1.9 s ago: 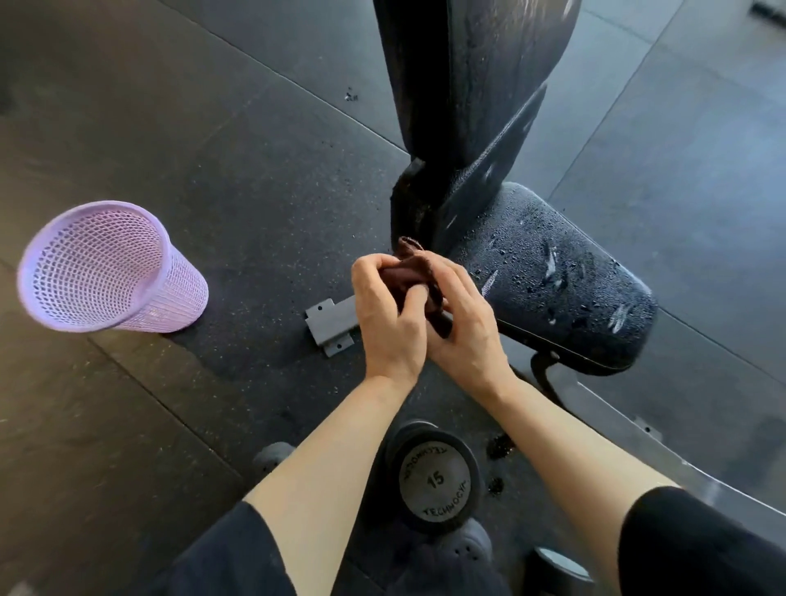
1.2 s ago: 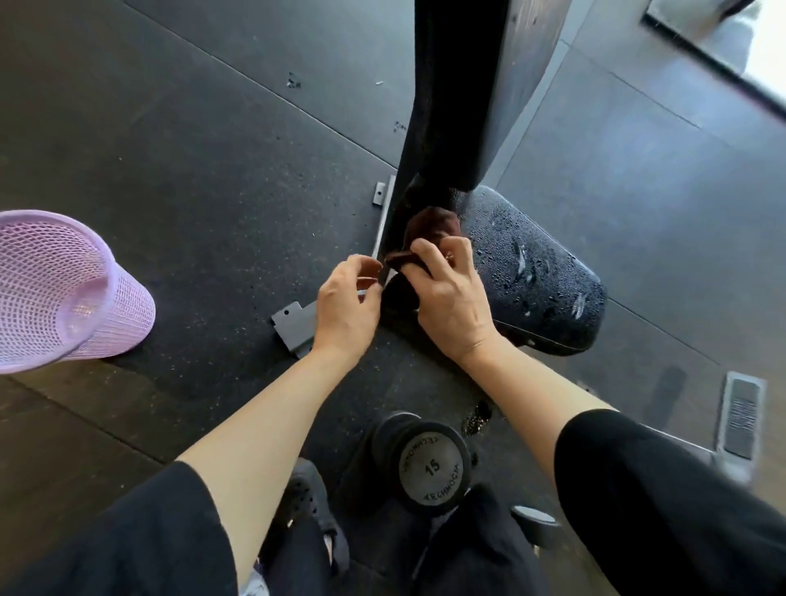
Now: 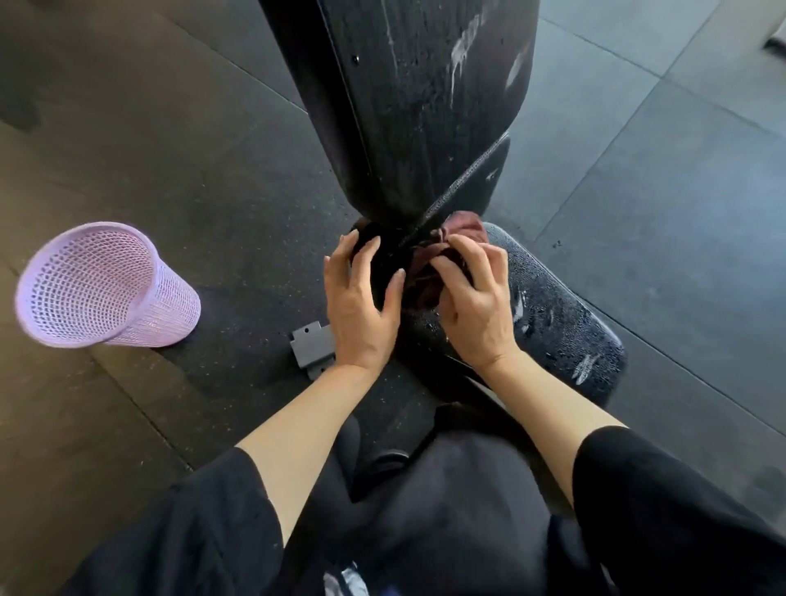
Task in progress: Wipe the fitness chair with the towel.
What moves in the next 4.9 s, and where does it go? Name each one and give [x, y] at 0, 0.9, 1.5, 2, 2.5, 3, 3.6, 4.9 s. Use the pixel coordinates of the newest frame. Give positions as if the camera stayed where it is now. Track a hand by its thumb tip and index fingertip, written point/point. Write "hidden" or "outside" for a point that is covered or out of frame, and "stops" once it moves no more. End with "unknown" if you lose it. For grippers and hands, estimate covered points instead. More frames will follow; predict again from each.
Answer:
dark brown towel: [443, 252] [428, 273] [416, 262] [421, 289] [422, 261] [450, 236] [453, 223] [483, 192]
left hand: [395, 270]/[379, 242] [389, 266]/[382, 239] [385, 317]/[371, 279] [383, 313]/[372, 280] [383, 313]/[376, 281] [389, 316]/[379, 281] [391, 304]/[393, 272] [415, 272]/[430, 241]
right hand: [456, 270]/[436, 259] [431, 288]/[430, 273] [410, 289]/[415, 260] [423, 297]/[418, 278] [411, 282]/[410, 263] [447, 255]/[443, 235] [442, 246]/[443, 231] [464, 227]/[483, 183]

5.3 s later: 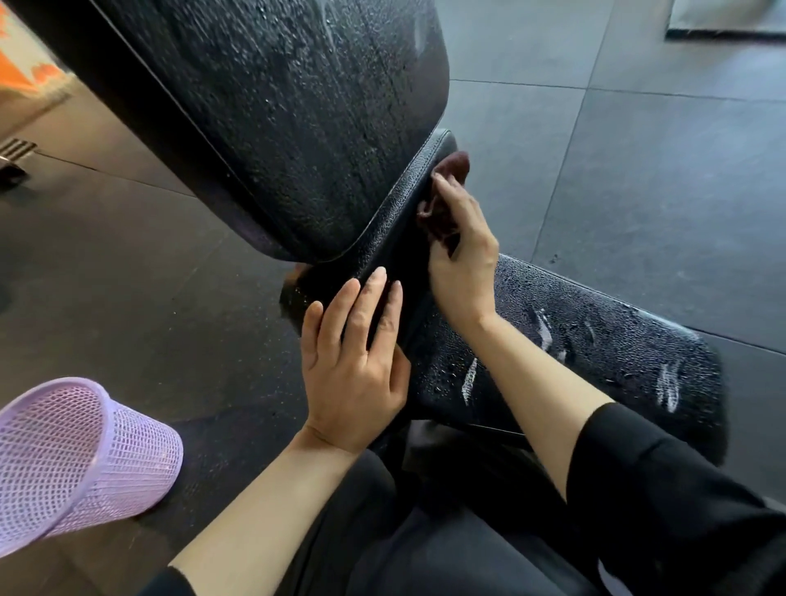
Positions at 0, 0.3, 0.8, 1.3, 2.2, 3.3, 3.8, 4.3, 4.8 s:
dark brown towel: [442, 197] [450, 177] [454, 211] [456, 197] [434, 249] [390, 322] [353, 347] [317, 336] [404, 391]
left hand: [387, 327]/[387, 274] [406, 349]/[406, 292] [407, 364]/[397, 300] [409, 368]/[400, 303] [383, 384]/[385, 337] [362, 408]/[340, 360] [344, 414]/[315, 364] [332, 387]/[278, 347] [364, 434]/[357, 385]
right hand: [440, 252]/[435, 187] [449, 231]/[447, 161] [453, 256]/[448, 195] [439, 231]/[439, 193] [422, 284]/[425, 237] [384, 365]/[382, 321] [363, 386]/[348, 358] [322, 367]/[302, 342] [429, 417]/[408, 378]

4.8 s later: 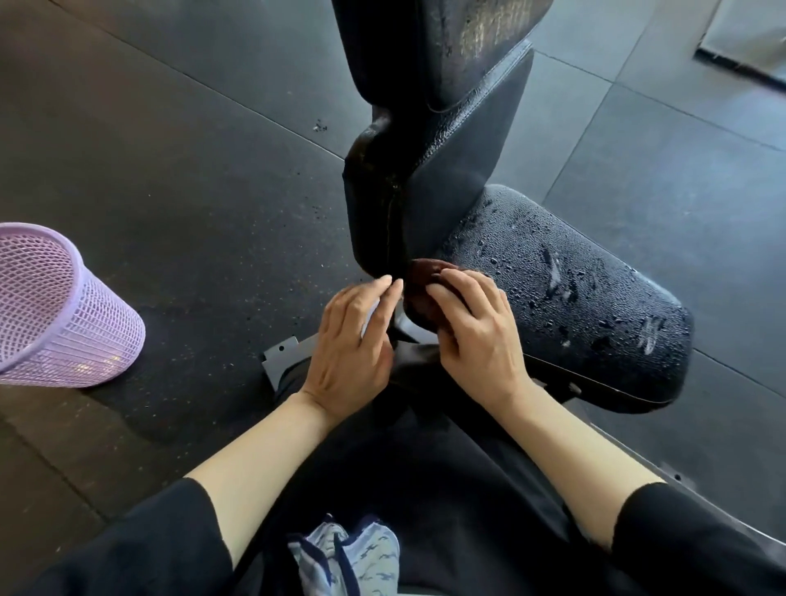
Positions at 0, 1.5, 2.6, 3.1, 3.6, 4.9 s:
dark brown towel: [427, 291] [494, 243] [548, 233] [531, 248] [501, 259] [538, 318]
left hand: [378, 326]/[389, 274] [429, 308]/[438, 290] [460, 307]/[476, 273] [498, 324]/[498, 284] [465, 307]/[464, 275] [453, 331]/[474, 306]
right hand: [447, 318]/[434, 281] [487, 240]/[484, 229] [540, 241]/[537, 227] [522, 266]/[520, 253] [486, 298]/[485, 273] [526, 345]/[518, 323]

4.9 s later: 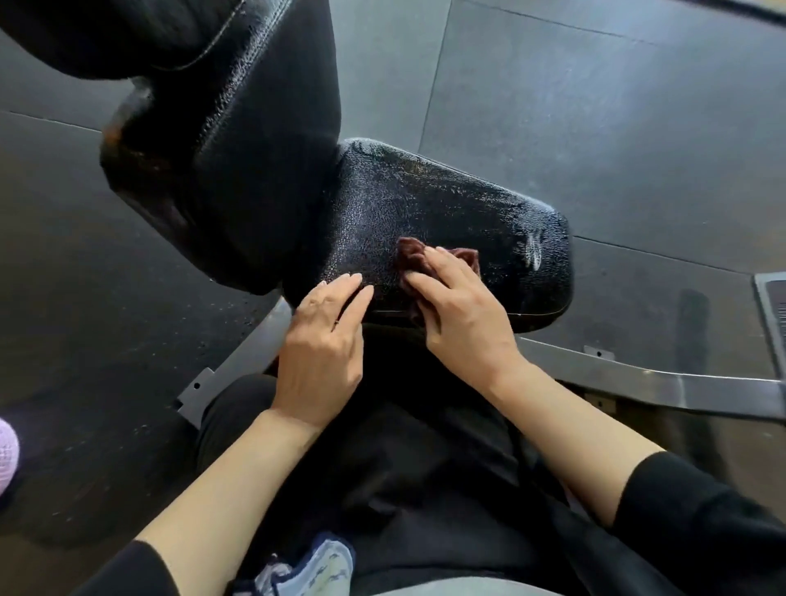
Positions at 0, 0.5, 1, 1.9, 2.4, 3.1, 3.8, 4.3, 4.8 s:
dark brown towel: [430, 270] [529, 245] [532, 207] [492, 193] [382, 157] [523, 228] [408, 249] [419, 258] [515, 261]
left hand: [348, 315]/[361, 282] [470, 289]/[480, 267] [460, 282]/[463, 241] [388, 259]/[366, 219] [388, 267]/[354, 213] [444, 272]/[429, 242] [380, 285]/[382, 245] [344, 271]/[359, 238] [394, 284]/[398, 266]
right hand: [426, 302]/[413, 281] [522, 249]/[514, 235] [519, 217]/[512, 204] [469, 211]/[472, 200] [368, 179]/[363, 165] [490, 255]/[494, 240] [435, 283]/[436, 257] [385, 264]/[394, 213] [489, 245]/[508, 209]

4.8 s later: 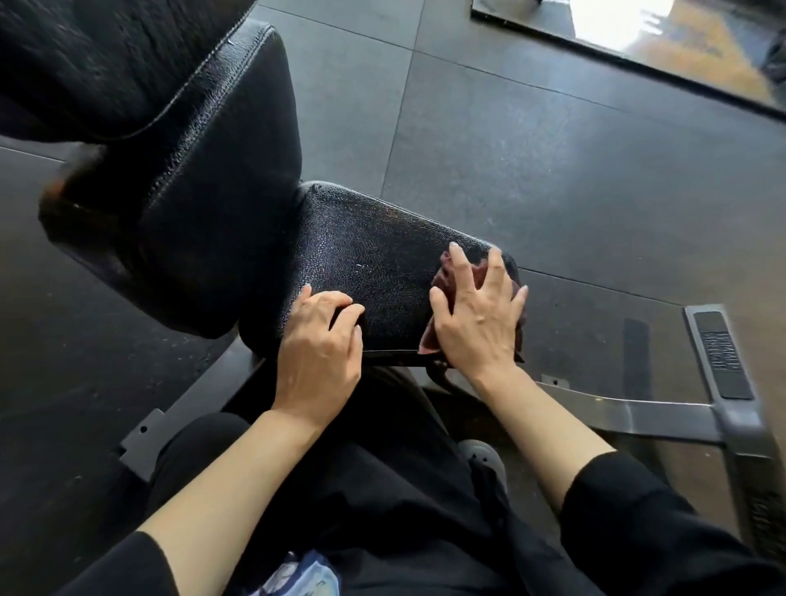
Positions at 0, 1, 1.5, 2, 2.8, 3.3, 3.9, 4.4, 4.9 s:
dark brown towel: [467, 300] [390, 235] [338, 207] [489, 269] [462, 289] [472, 322] [469, 331] [484, 370] [495, 382]
left hand: [351, 323]/[354, 306] [299, 309]/[301, 289] [309, 306]/[310, 281] [392, 314]/[396, 291] [390, 323]/[386, 298] [287, 394]/[303, 325] [388, 395]/[411, 347] [408, 388]/[435, 347] [412, 384]/[437, 345]
right hand: [442, 285]/[460, 251] [376, 226]/[380, 188] [326, 211]/[311, 176] [487, 264]/[485, 234] [447, 295]/[439, 256] [451, 351]/[454, 293] [460, 361]/[451, 314] [489, 380]/[500, 351] [498, 385]/[512, 362]

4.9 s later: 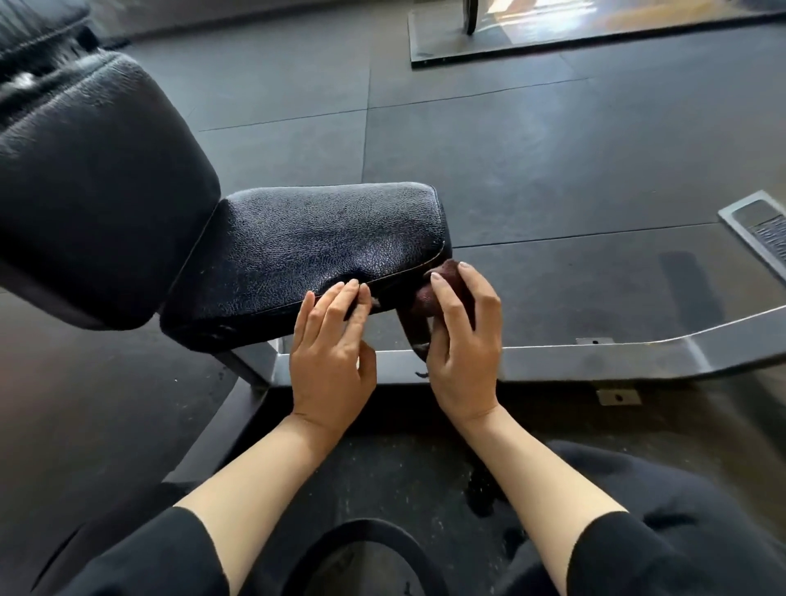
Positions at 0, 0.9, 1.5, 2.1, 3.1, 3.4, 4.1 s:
dark brown towel: [435, 305] [401, 287] [390, 305] [358, 311] [359, 293] [296, 334] [217, 321]
left hand: [351, 338]/[359, 284] [351, 335]/[361, 281] [346, 336]/[357, 279] [311, 374]/[302, 310] [269, 382]/[246, 318] [257, 385]/[243, 317] [201, 398]/[164, 340]
right hand: [444, 309]/[440, 273] [407, 295]/[418, 274] [398, 313]/[400, 287] [365, 325]/[348, 300] [367, 309]/[360, 279] [309, 331]/[295, 308] [238, 339]/[207, 315]

